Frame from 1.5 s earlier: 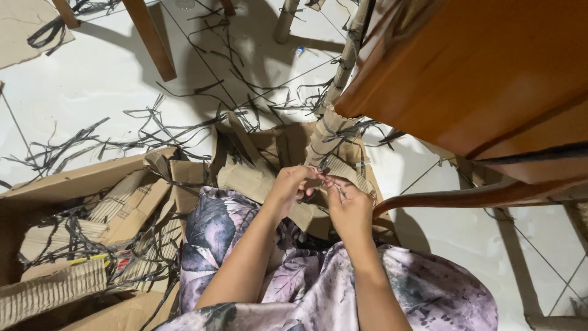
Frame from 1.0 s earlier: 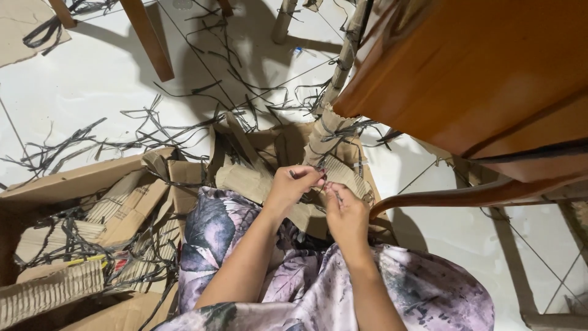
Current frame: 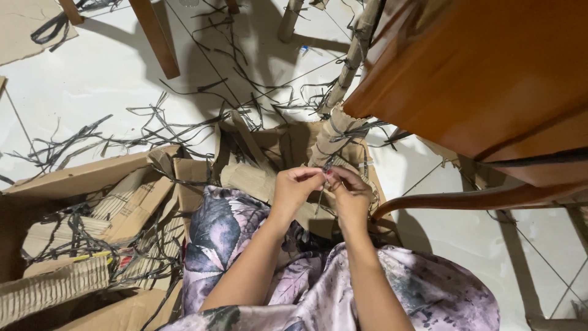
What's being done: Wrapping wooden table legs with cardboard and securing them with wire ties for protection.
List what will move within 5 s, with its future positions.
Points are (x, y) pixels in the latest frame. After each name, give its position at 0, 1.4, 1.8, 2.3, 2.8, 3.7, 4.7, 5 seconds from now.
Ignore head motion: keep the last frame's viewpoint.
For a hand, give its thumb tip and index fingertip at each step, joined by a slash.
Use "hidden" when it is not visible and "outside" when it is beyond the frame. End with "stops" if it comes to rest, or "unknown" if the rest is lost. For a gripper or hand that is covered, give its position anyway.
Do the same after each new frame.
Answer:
left hand: (324, 179)/(323, 171) (321, 177)/(321, 171) (323, 175)/(321, 171) (325, 179)/(323, 173) (323, 178)/(321, 172) (323, 183)/(321, 175) (306, 215)/(305, 209) (302, 235)/(293, 233)
right hand: (330, 173)/(336, 166) (328, 177)/(334, 170) (326, 174)/(333, 167) (332, 178)/(332, 170) (334, 178)/(328, 174) (329, 189)/(333, 185) (339, 216)/(342, 215) (329, 227)/(338, 226)

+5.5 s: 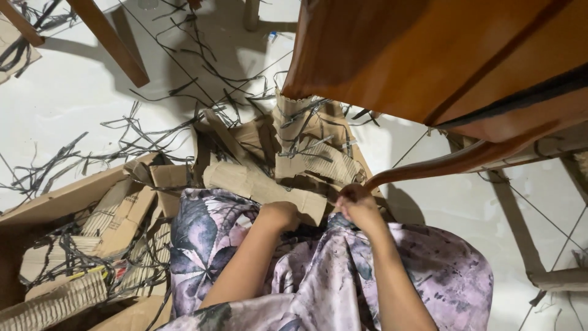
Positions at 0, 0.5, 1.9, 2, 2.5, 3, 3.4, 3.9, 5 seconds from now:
black plastic tie: (334, 194) (336, 183) (306, 170) (302, 171) (292, 164) (294, 163) (296, 162) (297, 164) (294, 179)
left hand: (291, 223)/(292, 220) (325, 199)/(325, 173) (295, 174)/(285, 160) (297, 171)/(285, 158) (285, 156)/(281, 160) (286, 158)/(288, 153) (288, 158)/(289, 152) (289, 160)/(287, 162) (293, 170)/(292, 169)
right hand: (342, 196)/(338, 194) (350, 185)/(347, 186) (314, 171)/(314, 167) (307, 169)/(307, 163) (300, 164)/(306, 158) (300, 162)/(299, 161) (299, 166)/(301, 172) (296, 165)/(301, 181) (297, 187)/(293, 189)

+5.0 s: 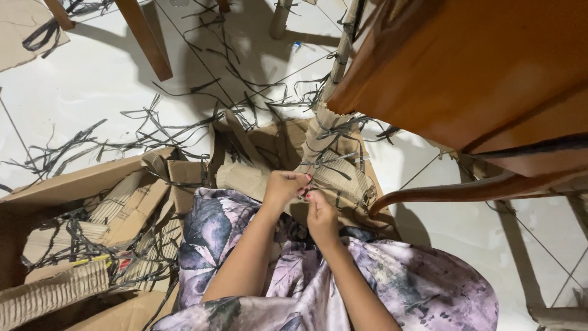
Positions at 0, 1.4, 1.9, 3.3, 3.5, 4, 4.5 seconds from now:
left hand: (306, 179)/(305, 178) (309, 189)/(305, 191) (302, 187)/(298, 187) (309, 178)/(309, 180) stops
right hand: (310, 196)/(306, 198) (310, 182)/(309, 182) (314, 187)/(311, 189) (324, 188)/(326, 192) (324, 189)/(326, 193) (309, 198)/(305, 202) (318, 187)/(318, 184)

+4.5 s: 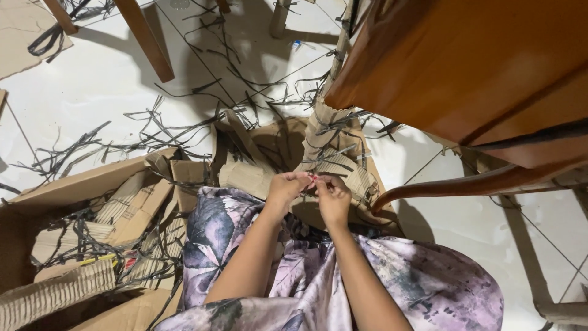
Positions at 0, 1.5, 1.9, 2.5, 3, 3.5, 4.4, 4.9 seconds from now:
black plastic tie: hidden hidden hidden hidden (332, 203) (340, 202) (365, 193) (396, 189)
left hand: (313, 179)/(309, 176) (308, 181)/(307, 175) (302, 177)/(302, 175) (294, 196)/(291, 186) (306, 233)/(290, 218) (303, 231)/(292, 222) (306, 229)/(294, 221) (342, 240)/(343, 236)
right hand: (319, 181)/(319, 178) (316, 178)/(315, 180) (318, 178)/(318, 177) (332, 192)/(337, 192) (327, 214)/(332, 212) (336, 203)/(337, 201) (369, 195)/(367, 191) (408, 198)/(402, 202)

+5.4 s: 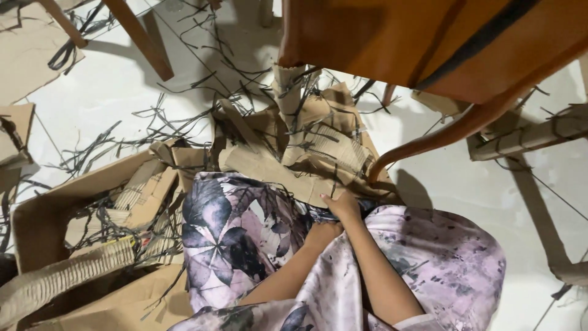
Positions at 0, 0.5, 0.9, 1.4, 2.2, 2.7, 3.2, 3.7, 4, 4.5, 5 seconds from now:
corrugated cardboard strip: (280, 176) (323, 178) (399, 157) (445, 149) (448, 134) (458, 139) (421, 168) (445, 180) (468, 156) (463, 141) (453, 144)
black plastic tie: (334, 191) (379, 176) (419, 173) (467, 158) (467, 159) (471, 157) (537, 171) (444, 179) (471, 155) (490, 149) (458, 144)
left hand: (335, 232)/(336, 229) (356, 228)/(361, 224) (363, 173)/(369, 157) (412, 149)/(417, 138) (421, 138)/(400, 137) (415, 145)/(408, 137) (395, 137)/(405, 139) (439, 173)/(440, 151) (422, 157)/(414, 153) (422, 138)/(402, 133) (426, 138)/(406, 132)
right hand: (320, 194)/(336, 197) (373, 177)/(375, 180) (418, 175)/(410, 178) (434, 153)/(433, 150) (438, 148)/(453, 141) (443, 157)/(470, 147) (509, 179)/(508, 165) (422, 176)/(434, 173) (449, 151)/(460, 153) (483, 148)/(476, 140) (475, 144)/(480, 148)

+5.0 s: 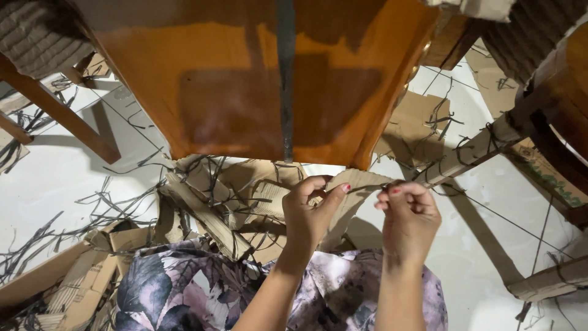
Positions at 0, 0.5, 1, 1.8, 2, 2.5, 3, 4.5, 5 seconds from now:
corrugated cardboard strip: (351, 198) (347, 192) (343, 190) (339, 187) (341, 185) (339, 180) (352, 177) (374, 187) (369, 190)
black plastic tie: (381, 188) (371, 170) hidden hidden hidden hidden (372, 213) (354, 192) (374, 200)
left hand: (348, 188)/(332, 184) (348, 188)/(330, 186) (339, 178)/(340, 173) (339, 178)/(327, 176) (340, 190)/(336, 185) (360, 219)/(364, 216) (353, 201)/(358, 186) (367, 203)/(368, 175) (371, 203)/(367, 207)
right hand: (395, 185)/(399, 188) (361, 182)/(372, 171) (360, 185)/(344, 171) (344, 181)/(358, 160) (344, 186)/(361, 167) (339, 202)/(346, 188) (361, 205)/(361, 199) (391, 196)/(377, 194) (385, 195)/(375, 203)

